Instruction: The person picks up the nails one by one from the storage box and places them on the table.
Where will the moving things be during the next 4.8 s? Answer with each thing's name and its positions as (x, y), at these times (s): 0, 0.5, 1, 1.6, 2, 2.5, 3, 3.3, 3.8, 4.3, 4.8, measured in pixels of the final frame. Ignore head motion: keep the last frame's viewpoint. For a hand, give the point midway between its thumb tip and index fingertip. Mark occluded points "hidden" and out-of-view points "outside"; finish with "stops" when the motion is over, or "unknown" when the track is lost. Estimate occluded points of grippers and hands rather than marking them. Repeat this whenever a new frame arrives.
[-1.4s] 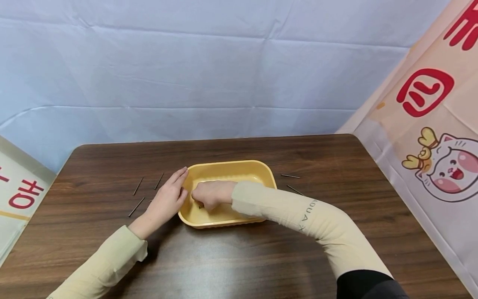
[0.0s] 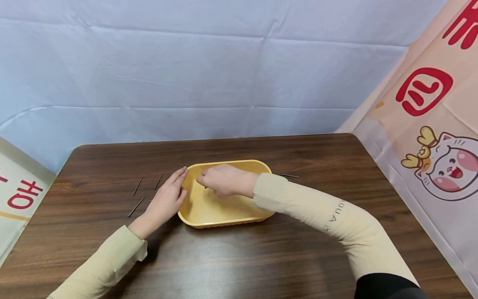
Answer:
thin dark metal nail: (205, 186) (213, 182) (219, 176) hidden hidden hidden hidden hidden hidden hidden (305, 168)
right hand: (217, 186) (225, 179) (229, 171) (246, 165) (254, 164) (267, 162) (276, 163) (283, 164) (297, 165) (307, 168) (314, 169)

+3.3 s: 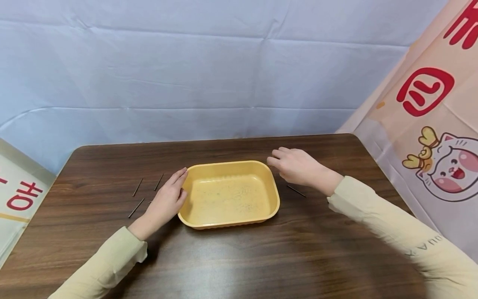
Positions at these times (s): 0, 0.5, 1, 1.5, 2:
right hand: (283, 166) (297, 167) (308, 169) (315, 170) unknown

